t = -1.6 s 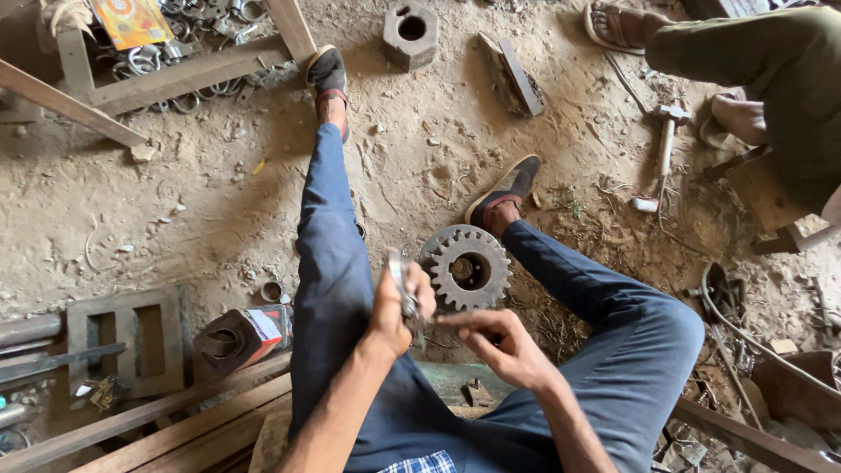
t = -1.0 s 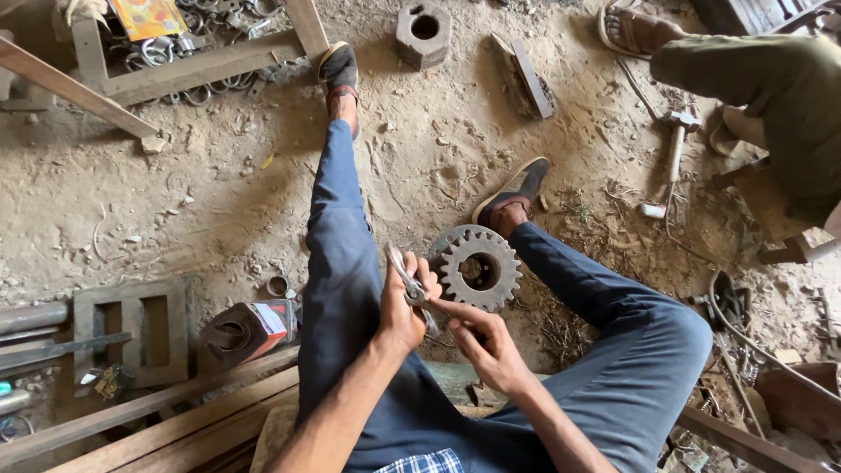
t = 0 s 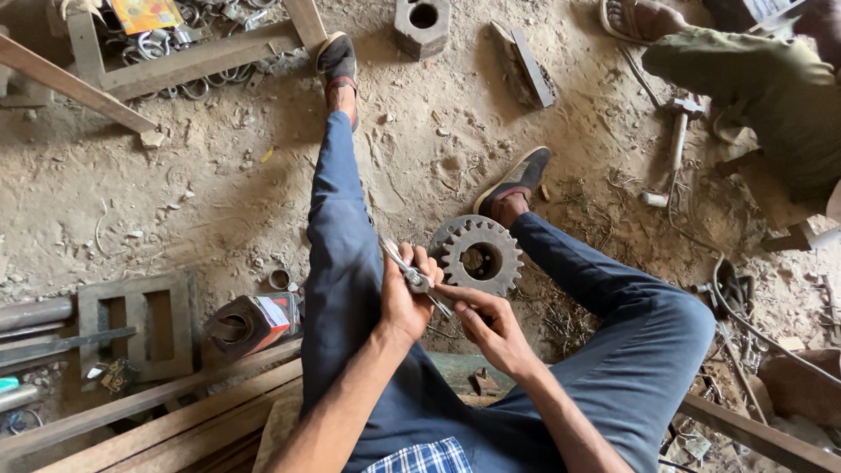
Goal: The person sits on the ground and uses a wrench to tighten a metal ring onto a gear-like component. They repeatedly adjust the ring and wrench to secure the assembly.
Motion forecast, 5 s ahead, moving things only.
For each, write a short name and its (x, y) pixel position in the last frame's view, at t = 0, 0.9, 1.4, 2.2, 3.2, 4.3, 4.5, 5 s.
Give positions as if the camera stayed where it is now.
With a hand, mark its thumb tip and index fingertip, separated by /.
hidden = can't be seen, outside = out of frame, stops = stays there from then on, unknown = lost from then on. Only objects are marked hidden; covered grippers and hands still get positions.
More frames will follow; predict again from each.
metal ring with bolted bracket: (414, 277) (412, 278) (414, 282) (429, 289) (421, 276) (429, 276) (451, 272) (462, 275)
small steel wrench: (455, 298) (456, 300) (456, 307) (461, 314) (463, 298) (508, 268) (506, 288) (511, 286)
left hand: (390, 241)/(407, 264) (395, 237)/(407, 264) (407, 240)/(416, 272) (425, 248)/(426, 283) (414, 240)/(421, 261) (427, 250)/(433, 258) (443, 268)/(439, 261) (458, 277)/(461, 255)
right hand: (457, 308)/(438, 291) (465, 309)/(444, 290) (457, 314)/(436, 295) (468, 321)/(444, 306) (466, 305)/(447, 291) (498, 288)/(496, 277) (473, 303)/(477, 288) (479, 290)/(481, 280)

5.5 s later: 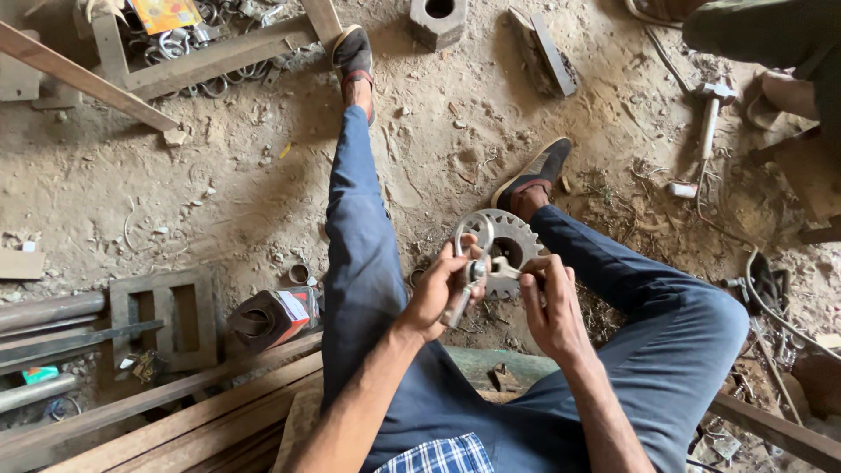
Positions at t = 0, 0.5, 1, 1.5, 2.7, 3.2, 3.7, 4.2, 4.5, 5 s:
metal ring with bolted bracket: (470, 267) (469, 277) (466, 286) (454, 275) (475, 277) (481, 305) (428, 314) (448, 296) (455, 296) (457, 309)
small steel wrench: (528, 276) (511, 291) (505, 299) (485, 296) (496, 314) (517, 338) (468, 342) (515, 308) (491, 304) (486, 306)
left hand: (463, 258)/(477, 240) (467, 257)/(480, 259) (460, 258)/(471, 274) (426, 256)/(441, 251) (472, 279)/(463, 272) (454, 280)/(457, 276) (407, 272)/(416, 286) (446, 254)/(440, 277) (455, 252)/(445, 275) (474, 265)/(465, 278)
right hand: (523, 276)/(526, 271) (506, 292)/(516, 286) (494, 301)/(505, 296) (476, 296)/(488, 308) (503, 320)/(491, 337) (512, 333)/(501, 339) (451, 345)/(488, 310) (509, 321)/(504, 296) (507, 316)/(494, 301) (492, 314)/(483, 303)

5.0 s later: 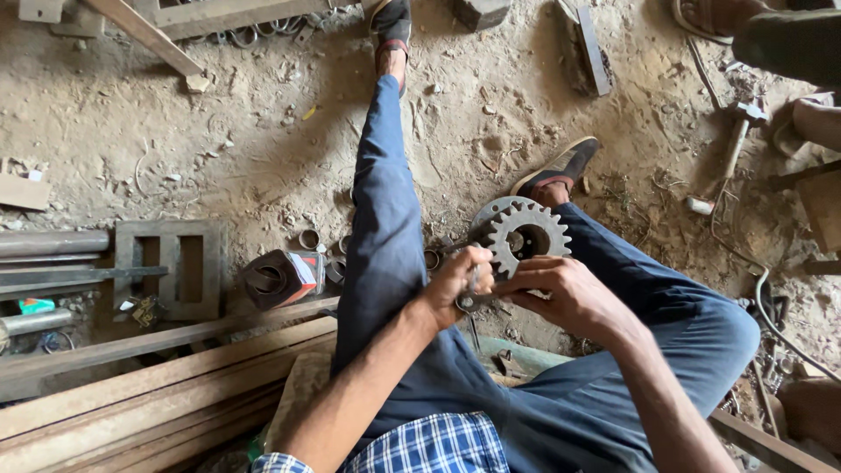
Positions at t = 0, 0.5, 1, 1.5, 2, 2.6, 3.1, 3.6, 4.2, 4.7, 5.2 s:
metal ring with bolted bracket: (468, 296) (473, 301) (478, 289) (472, 276) (480, 308) (484, 286) (481, 285) (483, 300) (479, 302) (482, 288) (505, 267)
small steel wrench: (501, 296) (505, 304) (516, 314) (505, 319) (520, 310) (518, 310) (494, 325) (518, 309) (514, 309) (516, 308) (563, 283)
left hand: (491, 254)/(480, 265) (490, 260)/(471, 269) (478, 241)/(463, 257) (459, 221)/(445, 244) (516, 261)/(499, 270) (479, 234)/(467, 253) (476, 237)/(453, 258) (506, 246)/(492, 263) (504, 258)/(483, 266) (493, 239)/(474, 256) (504, 254)/(500, 240)
right hand: (506, 304)/(498, 292) (509, 309)/(505, 298) (507, 315)/(549, 262) (503, 324)/(510, 313) (537, 319)/(529, 302) (514, 313)/(520, 306) (494, 326)/(495, 327) (523, 319)/(519, 301) (516, 315)/(519, 304) (509, 310)/(514, 304) (527, 296)/(535, 287)

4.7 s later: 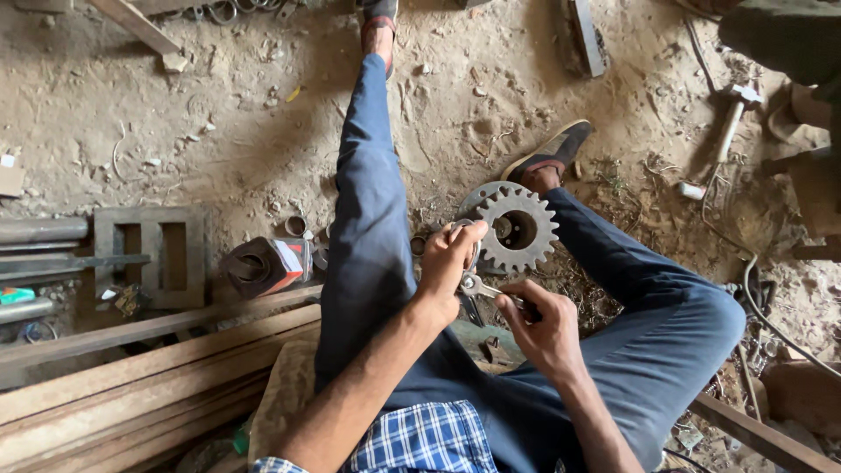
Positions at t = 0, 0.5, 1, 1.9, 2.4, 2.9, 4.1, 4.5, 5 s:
metal ring with bolted bracket: (469, 277) (492, 256) (498, 251) (500, 255) (508, 253) (501, 256) (527, 233) (529, 231) (488, 246)
small steel wrench: (503, 297) (551, 272) (555, 265) (573, 276) (574, 269) (570, 272) (582, 254) (587, 261) (542, 274)
left hand: (480, 227)/(461, 245) (492, 242)/(487, 228) (511, 253)/(494, 214) (454, 208)/(476, 216) (482, 221)/(499, 225) (463, 215)/(468, 241) (509, 250)/(513, 223) (502, 247)/(509, 222) (453, 202)/(469, 204)
right hand: (496, 299)/(502, 293) (515, 285)/(523, 276) (511, 280)/(508, 279) (526, 285)/(523, 270) (542, 271)/(538, 267) (535, 275)/(529, 268) (540, 261)/(545, 248) (536, 265)/(547, 250) (517, 282)/(518, 270)

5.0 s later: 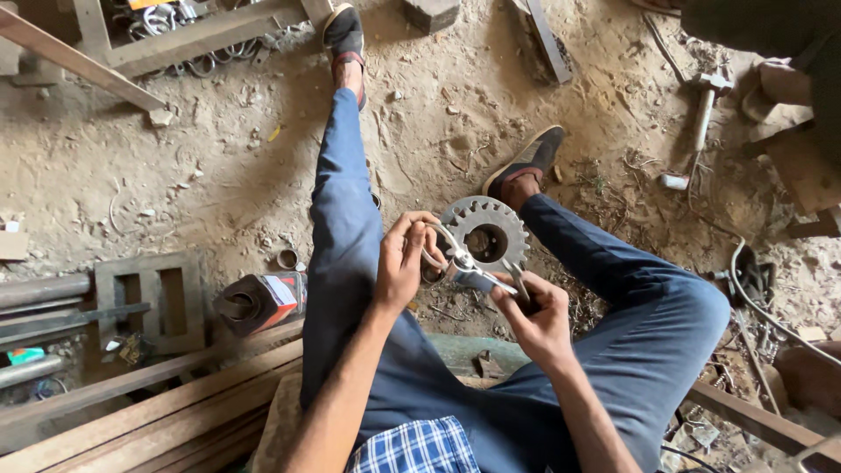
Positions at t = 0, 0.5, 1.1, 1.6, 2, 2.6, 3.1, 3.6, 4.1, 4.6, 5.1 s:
metal ring with bolted bracket: (463, 263) (483, 256) (475, 249) (475, 248) (476, 248) (478, 247) (479, 248) (479, 247) (484, 249) (482, 250) (475, 250)
small steel wrench: (519, 285) (535, 287) (520, 272) (536, 259) (537, 256) (536, 257) (537, 258) (537, 257) (551, 243) (532, 310) (528, 279)
left hand: (423, 225)/(440, 224) (444, 241)/(449, 218) (443, 229)/(446, 208) (454, 230)/(453, 224) (456, 231)/(453, 223) (455, 230)/(453, 225) (455, 231)/(453, 226) (455, 231)/(454, 227) (460, 233)/(451, 221) (462, 233)/(451, 227) (441, 229)/(439, 238)
right hand: (496, 295)/(496, 283) (519, 278)/(527, 263) (508, 272)/(514, 255) (508, 268)/(515, 260) (511, 265)/(514, 264) (511, 266)/(515, 263) (510, 266)/(514, 263) (511, 266)/(515, 263) (543, 256)/(557, 229) (527, 302)/(536, 277) (528, 295)/(528, 263)

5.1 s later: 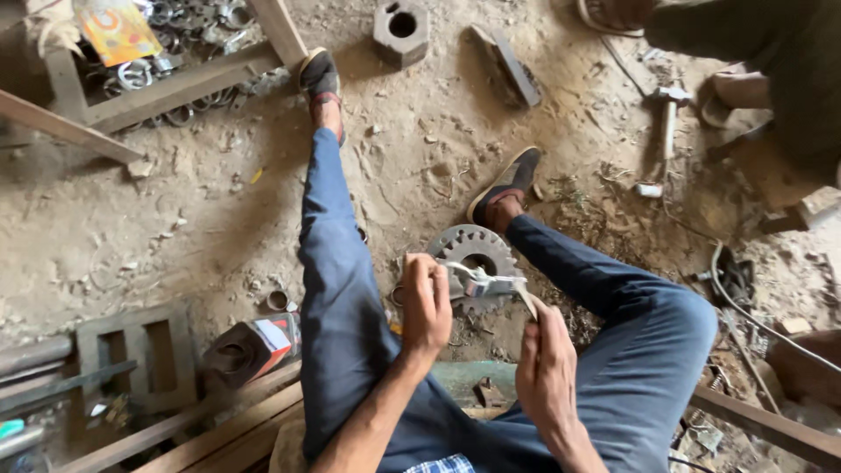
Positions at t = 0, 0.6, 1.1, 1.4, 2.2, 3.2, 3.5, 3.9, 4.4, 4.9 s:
metal ring with bolted bracket: (476, 281) (460, 275) (447, 279) (447, 279) (452, 274) (455, 270) (433, 273) (470, 278) (435, 292) (459, 295)
small steel wrench: (531, 307) (483, 270) (477, 276) (477, 276) (477, 276) (528, 266) (482, 281) (489, 288) (488, 290) (512, 275)
left hand: (440, 263)/(438, 270) (430, 266)/(426, 255) (388, 252)/(373, 234) (380, 249)/(369, 233) (436, 268)/(415, 259) (427, 267)/(433, 247) (451, 277)/(412, 241) (460, 288)/(465, 267) (379, 254)/(413, 253) (430, 292)/(440, 275)
right hand: (532, 322)/(529, 291) (489, 312)/(499, 268) (631, 434)/(652, 408) (676, 461)/(697, 437) (523, 306)/(535, 267) (491, 281)/(493, 272) (459, 300)/(458, 292) (462, 301)/(458, 300) (473, 308)/(469, 306) (486, 304)/(488, 298)

